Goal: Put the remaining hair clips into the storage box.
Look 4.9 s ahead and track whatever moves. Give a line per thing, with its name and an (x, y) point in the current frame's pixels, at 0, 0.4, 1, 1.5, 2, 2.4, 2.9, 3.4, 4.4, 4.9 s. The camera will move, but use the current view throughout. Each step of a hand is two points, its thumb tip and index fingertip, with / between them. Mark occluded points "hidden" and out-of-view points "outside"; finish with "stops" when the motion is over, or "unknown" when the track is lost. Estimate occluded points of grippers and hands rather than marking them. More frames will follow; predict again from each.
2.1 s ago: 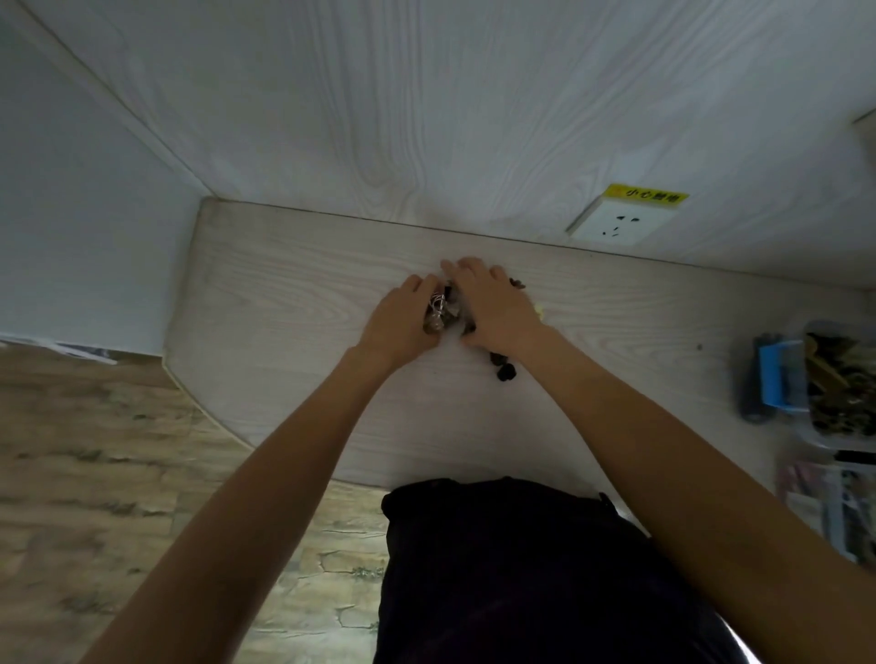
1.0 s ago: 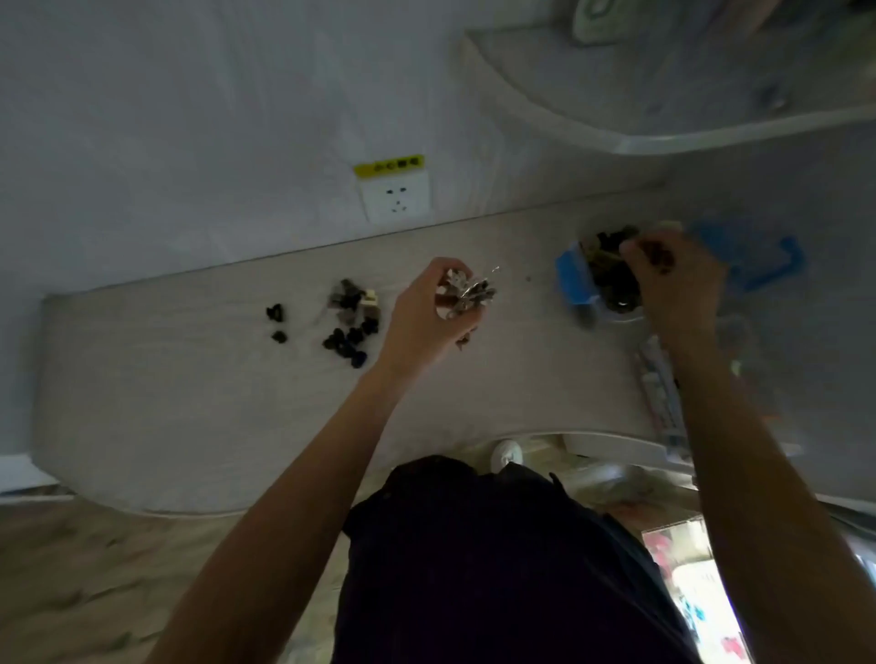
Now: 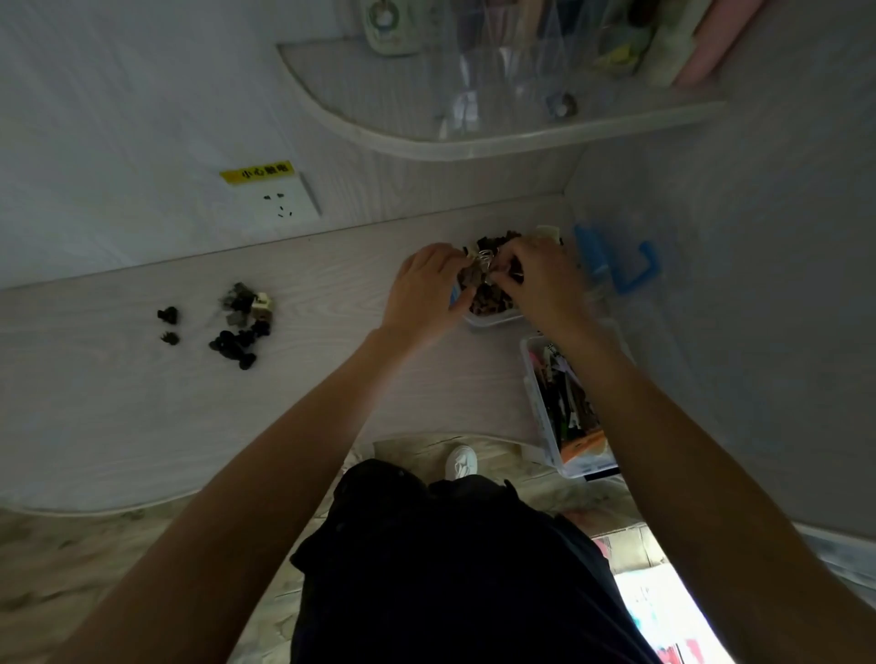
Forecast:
bunch of small dark hair clips: (241, 330) (241, 330) (241, 330) (241, 330) (234, 336) (238, 348) (249, 349) (256, 344) (503, 256) hidden
left hand: (472, 286)/(463, 263) (484, 290)/(491, 271) (496, 291)/(505, 276) (252, 339)/(241, 309) (210, 365)/(172, 303) (240, 386)/(201, 335) (239, 361)/(236, 329) (250, 349)/(244, 325) (457, 282)/(464, 269) (200, 391)/(172, 364)
right hand: (494, 269)/(504, 262) (582, 256)/(585, 265) (556, 273)/(556, 249) (342, 333)/(334, 303) (230, 362)/(223, 285) (250, 368)/(257, 316) (253, 370)/(266, 342) (254, 365)/(270, 340) (534, 263)/(536, 237) (299, 342)/(284, 320)

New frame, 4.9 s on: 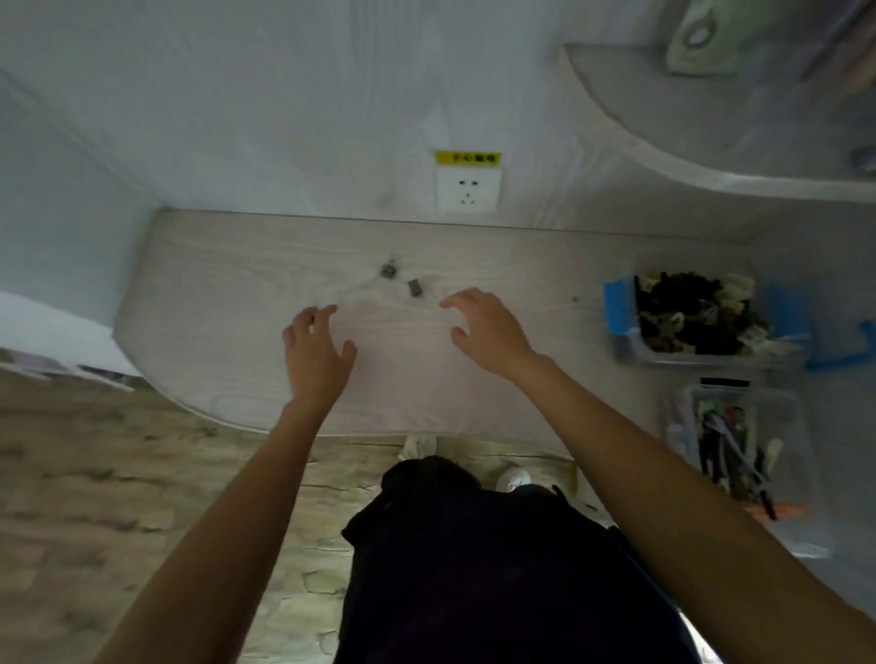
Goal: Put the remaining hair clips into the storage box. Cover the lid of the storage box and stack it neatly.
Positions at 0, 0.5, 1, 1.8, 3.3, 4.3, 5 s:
small black hair clip: (327, 310) (333, 316) (407, 318) hidden hidden hidden hidden
small gray-brown hair clip: (389, 271) (408, 295) (429, 322) hidden hidden hidden hidden
small brown hair clip: (415, 288) (424, 307) (435, 327) hidden hidden hidden hidden
clear lid with blue handle: (843, 342) (843, 342) (843, 342) (843, 342) (843, 342) (843, 342) (867, 345)
left hand: (348, 345)/(330, 313) (343, 331)/(343, 310) (403, 326)/(411, 317) (469, 290)/(473, 275) (701, 364)/(709, 329) (709, 306)/(720, 262) (658, 312)/(655, 276)
right hand: (456, 325)/(445, 301) (404, 296)/(387, 272) (414, 326)/(420, 314) (649, 332)/(659, 324) (791, 461)/(801, 427) (728, 331)/(716, 341) (874, 347)/outside

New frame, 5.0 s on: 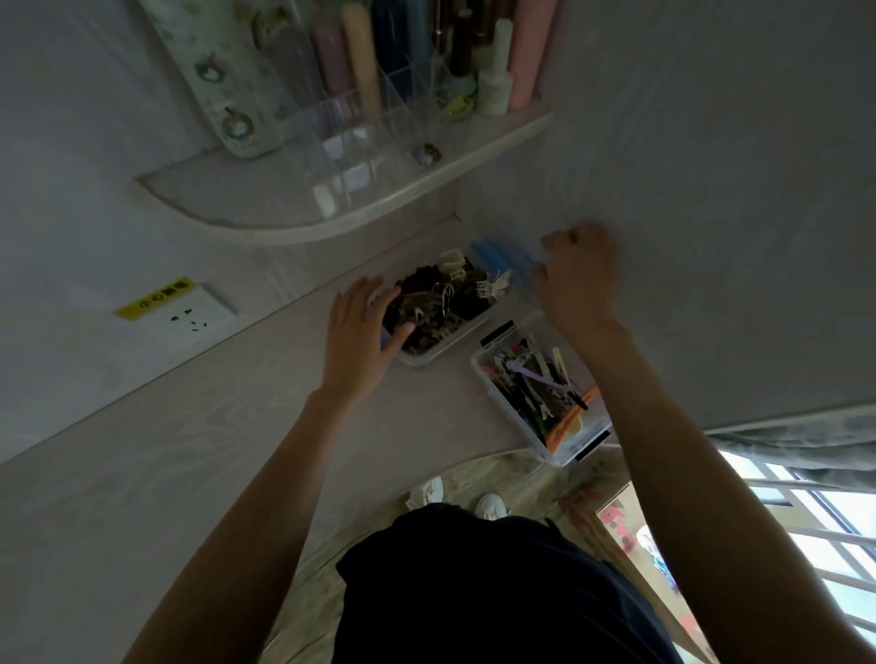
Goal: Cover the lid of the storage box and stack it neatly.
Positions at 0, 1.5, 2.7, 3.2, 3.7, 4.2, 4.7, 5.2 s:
clear lid with blue handle: (547, 255) (437, 297) (426, 294) (439, 285) stops
clear lid with white sticker: hidden hidden hidden (570, 346) (546, 367) (541, 379) (532, 382) (534, 380)
clear storage box with black latches: (542, 389) (542, 389) (542, 389) (542, 389) (527, 391) (534, 397) (526, 397) (526, 394)
left hand: (410, 321)/(394, 292) (377, 305)/(340, 286) (384, 322)/(341, 299) (434, 310)/(411, 286) (469, 340)/(479, 349) (491, 375)/(476, 346) (479, 377)/(466, 346) (467, 374)/(483, 338)
right hand: (544, 259)/(553, 241) (495, 266)/(494, 260) (486, 259)/(489, 245) (592, 355)/(606, 327) (545, 418)/(542, 410) (573, 426)/(574, 397) (576, 426)/(618, 404) (583, 429)/(599, 396)

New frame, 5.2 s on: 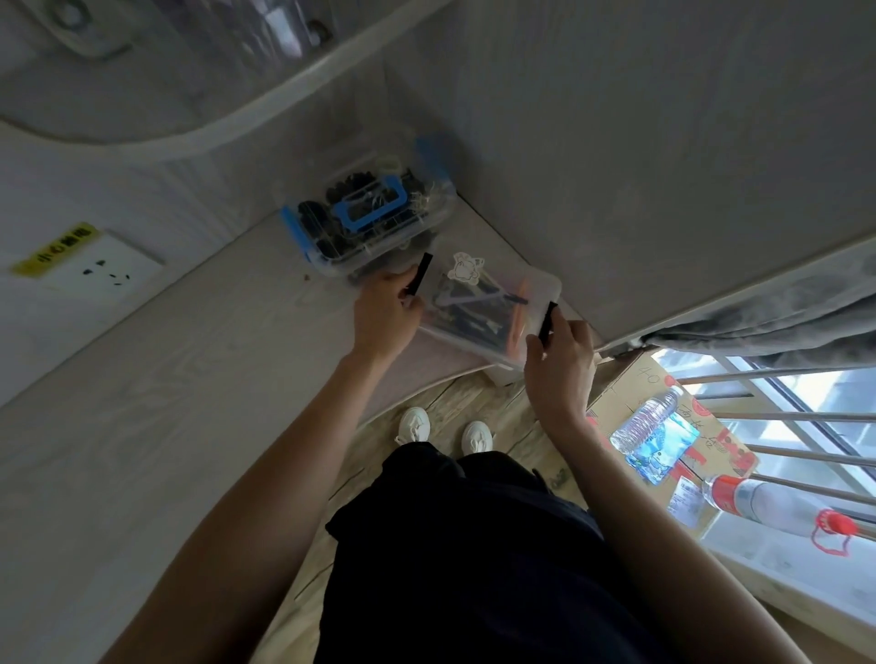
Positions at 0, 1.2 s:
clear lid with blue handle: (368, 203) (387, 236)
clear storage box with blue latches: (371, 219) (391, 246)
clear lid with white sticker: (486, 297) (352, 152)
clear storage box with black latches: (479, 312) (371, 193)
left hand: (416, 298)/(427, 259) (343, 272)/(299, 248)
right hand: (535, 338)/(550, 305) (439, 219)/(446, 187)

